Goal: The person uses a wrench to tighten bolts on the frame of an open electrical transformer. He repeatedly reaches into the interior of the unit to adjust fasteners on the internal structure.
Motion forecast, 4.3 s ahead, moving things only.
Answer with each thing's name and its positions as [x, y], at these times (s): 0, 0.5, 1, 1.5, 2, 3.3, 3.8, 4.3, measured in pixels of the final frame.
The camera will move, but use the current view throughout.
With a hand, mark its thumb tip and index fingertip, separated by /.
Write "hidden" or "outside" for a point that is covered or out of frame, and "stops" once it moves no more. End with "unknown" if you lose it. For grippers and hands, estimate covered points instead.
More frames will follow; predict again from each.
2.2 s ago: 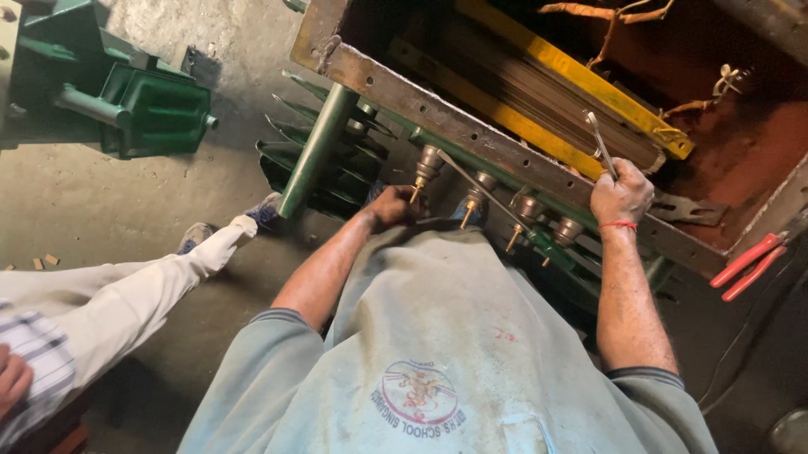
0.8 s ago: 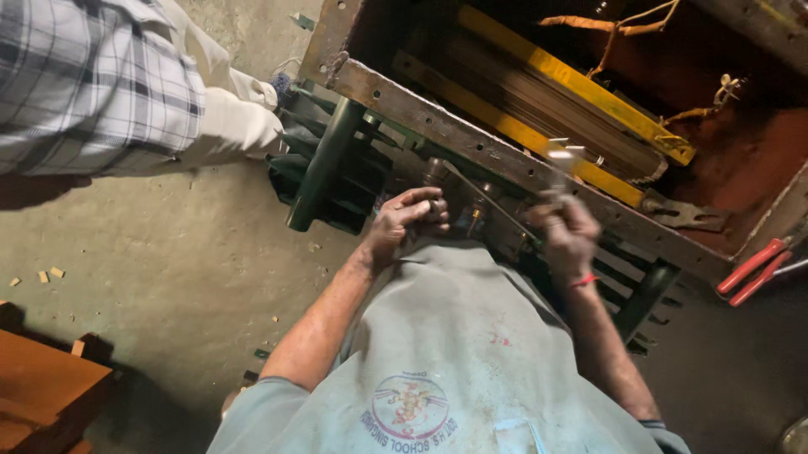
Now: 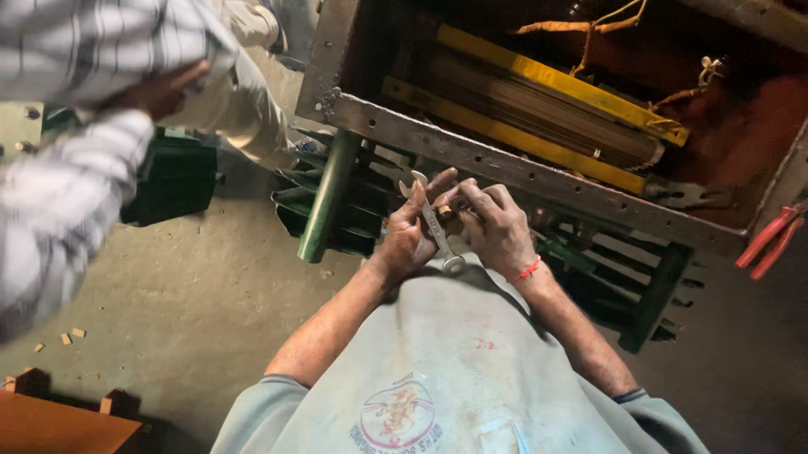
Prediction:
silver open-ended wrench: [433, 224] [431, 212] [444, 190] [259, 109] [275, 103] [283, 108] stops
flat metal washer: [468, 185] [469, 177] [448, 143] [519, 122] [497, 114] hidden hidden hidden
left hand: [412, 185]/[452, 176] [408, 171]/[449, 161] [422, 155]/[457, 160] [268, 88]/[280, 97] [283, 86]/[287, 100] [287, 90]/[289, 108] [287, 98]/[289, 116] [285, 98]/[288, 115]
right hand: [468, 215]/[467, 187] [472, 176]/[467, 174] [451, 143]/[448, 154] [525, 124]/[515, 106] [505, 116]/[495, 106] [474, 141]/[453, 144] [469, 142]/[462, 140] [448, 151]/[444, 149]

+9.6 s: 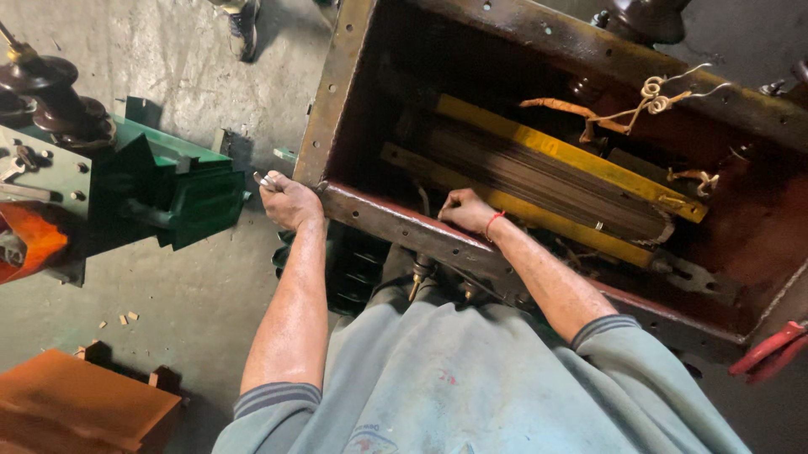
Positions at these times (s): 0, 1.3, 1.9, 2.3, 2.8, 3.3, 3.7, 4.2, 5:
silver open-ended wrench: [266, 183] [269, 185] [268, 181] [270, 182] [272, 182] [271, 181] [275, 184] [243, 231] [478, 252]
left hand: [270, 172]/[276, 183] [275, 172]/[279, 181] [274, 171]/[279, 181] [275, 172]/[280, 181] [275, 170]/[282, 179] [273, 170]/[278, 178] [280, 173]/[286, 184] [248, 219]/[269, 222] [361, 94]/[312, 60]
right hand: [435, 211]/[443, 215] [437, 212]/[450, 215] [436, 215]/[445, 216] [438, 215]/[448, 217] [437, 213]/[447, 214] [431, 214]/[438, 214] [441, 221]/[445, 220] [443, 212]/[454, 206] [477, 286]/[478, 263]

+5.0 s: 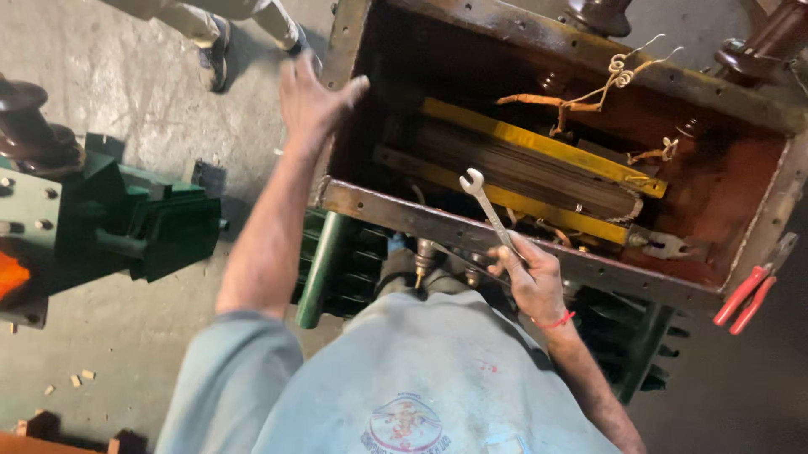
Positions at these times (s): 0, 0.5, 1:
silver open-ended wrench: [496, 222] [508, 190] [478, 193]
left hand: [368, 91]/[315, 64] [347, 68]/[311, 56] [346, 80]/[308, 71]
right hand: [500, 252]/[497, 232] [523, 200]/[522, 189] [497, 203]/[493, 193]

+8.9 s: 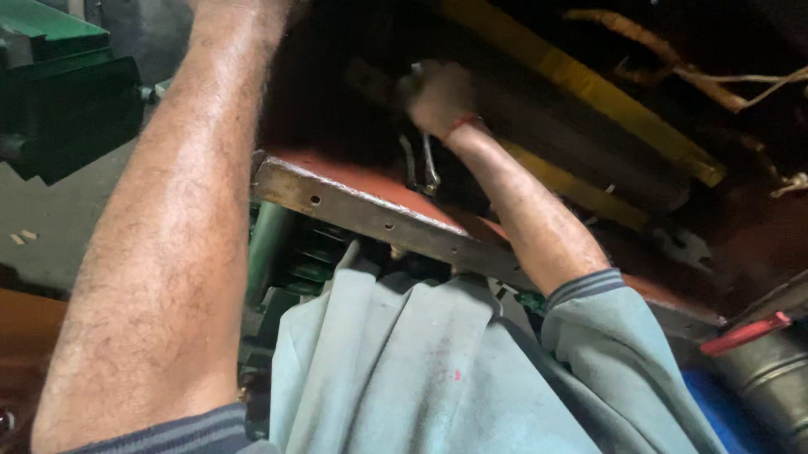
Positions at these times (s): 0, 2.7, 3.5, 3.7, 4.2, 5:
silver open-ended wrench: [425, 141] [498, 220] [475, 212] [474, 217] [449, 206] [436, 277]
small brass nut: [431, 188] [444, 198] [455, 198] [456, 200] [434, 189] hidden
right hand: [404, 77]/[416, 75] [520, 252]/[516, 233] [500, 266]/[515, 273] [483, 262]/[506, 275] [439, 246]/[464, 261] [404, 209]/[421, 245]

